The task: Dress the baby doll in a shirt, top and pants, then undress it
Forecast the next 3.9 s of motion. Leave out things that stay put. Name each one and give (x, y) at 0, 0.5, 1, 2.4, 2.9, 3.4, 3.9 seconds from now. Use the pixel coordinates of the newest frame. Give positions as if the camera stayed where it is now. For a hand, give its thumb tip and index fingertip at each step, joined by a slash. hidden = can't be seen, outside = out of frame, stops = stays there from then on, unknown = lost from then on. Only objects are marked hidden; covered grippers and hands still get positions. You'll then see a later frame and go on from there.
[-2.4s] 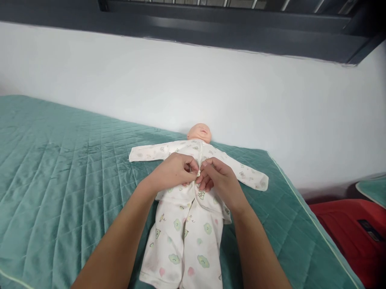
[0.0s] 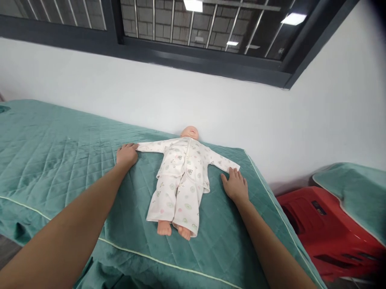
white printed baby pants: (177, 201) (177, 201) (175, 196) (177, 195) (178, 194) stops
left hand: (134, 150)/(138, 145) (130, 161)/(132, 157) (129, 165)/(131, 161) (147, 227)/(151, 226) (159, 229)/(163, 222) (169, 230)/(179, 221) (173, 225)/(178, 224)
right hand: (224, 173)/(231, 167) (186, 181)/(180, 173) (182, 189)/(179, 189) (173, 230)/(166, 224) (172, 236)/(163, 228) (188, 237)/(193, 224) (185, 237)/(182, 228)

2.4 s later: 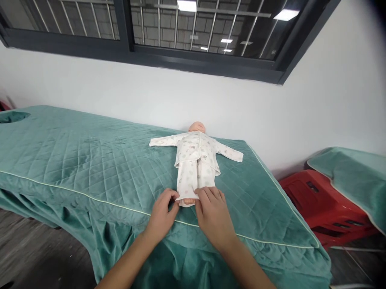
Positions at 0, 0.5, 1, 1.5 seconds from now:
left hand: (178, 199)/(180, 199) (188, 200)/(190, 194) (195, 200)/(202, 193) (199, 195)/(203, 195)
right hand: (199, 198)/(193, 195) (199, 202)/(191, 198) (210, 205)/(212, 195) (208, 205)/(205, 198)

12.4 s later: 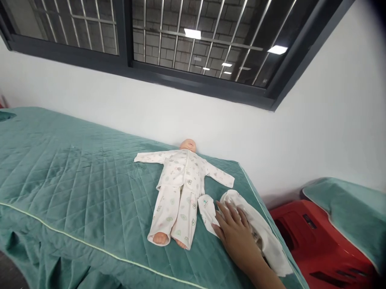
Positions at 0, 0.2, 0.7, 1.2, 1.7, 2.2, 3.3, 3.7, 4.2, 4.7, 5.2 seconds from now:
right hand: (218, 224)/(215, 213) (207, 210)/(203, 194) (189, 156)/(192, 151) (188, 157)/(189, 152) (189, 161)/(194, 156) (190, 164)/(190, 160) (190, 168)/(193, 157) (188, 168)/(192, 157) (193, 166)/(190, 159) (208, 163)/(204, 162) (201, 161)/(201, 161)

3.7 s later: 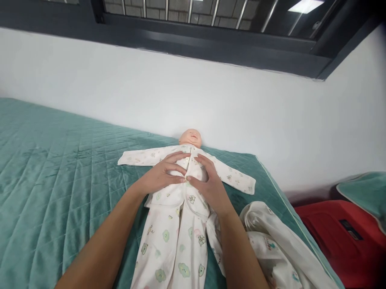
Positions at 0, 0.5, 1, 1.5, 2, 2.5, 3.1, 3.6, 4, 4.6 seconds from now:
white printed button-up baby shirt: (185, 177) (188, 181) (193, 176) (181, 177) (164, 166) (165, 161) (158, 163) (157, 164) (152, 169) (150, 170)
crumpled white baby garment: (274, 247) (274, 247) (274, 247) (274, 247) (274, 247) (274, 247) (307, 257) (295, 240) stops
left hand: (186, 180)/(188, 178) (188, 172)/(196, 174) (183, 169)/(187, 158) (178, 159)/(178, 162) (148, 149)/(146, 148) (159, 164)/(163, 157) (147, 185)/(149, 172) (145, 175)/(145, 177) (127, 168)/(126, 167) (126, 166)/(129, 164)
right hand: (190, 176)/(194, 159) (197, 173)/(191, 163) (220, 168)/(214, 165) (209, 165)/(209, 163) (226, 167)/(228, 162) unknown

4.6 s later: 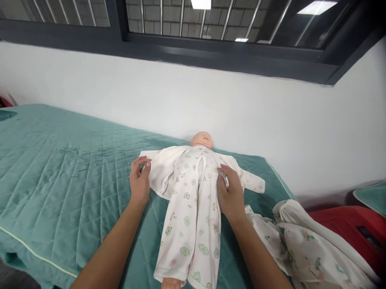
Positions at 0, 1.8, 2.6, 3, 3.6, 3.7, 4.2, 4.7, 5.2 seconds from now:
baby doll: (195, 193) (195, 193) (197, 184) (199, 184) (207, 183) (209, 183) (203, 186) (200, 186) (200, 188)
white printed button-up baby shirt: (166, 168) (169, 171) (167, 174) (167, 177) (175, 174) (175, 174) (173, 174) (230, 192) (233, 188)
left hand: (149, 163)/(150, 162) (164, 150)/(167, 148) (168, 149)/(169, 148) (167, 150)/(170, 147) (164, 153)/(170, 150) (163, 153)/(168, 151) (162, 154)/(168, 148) (172, 157)/(179, 151) (232, 169)/(230, 172)

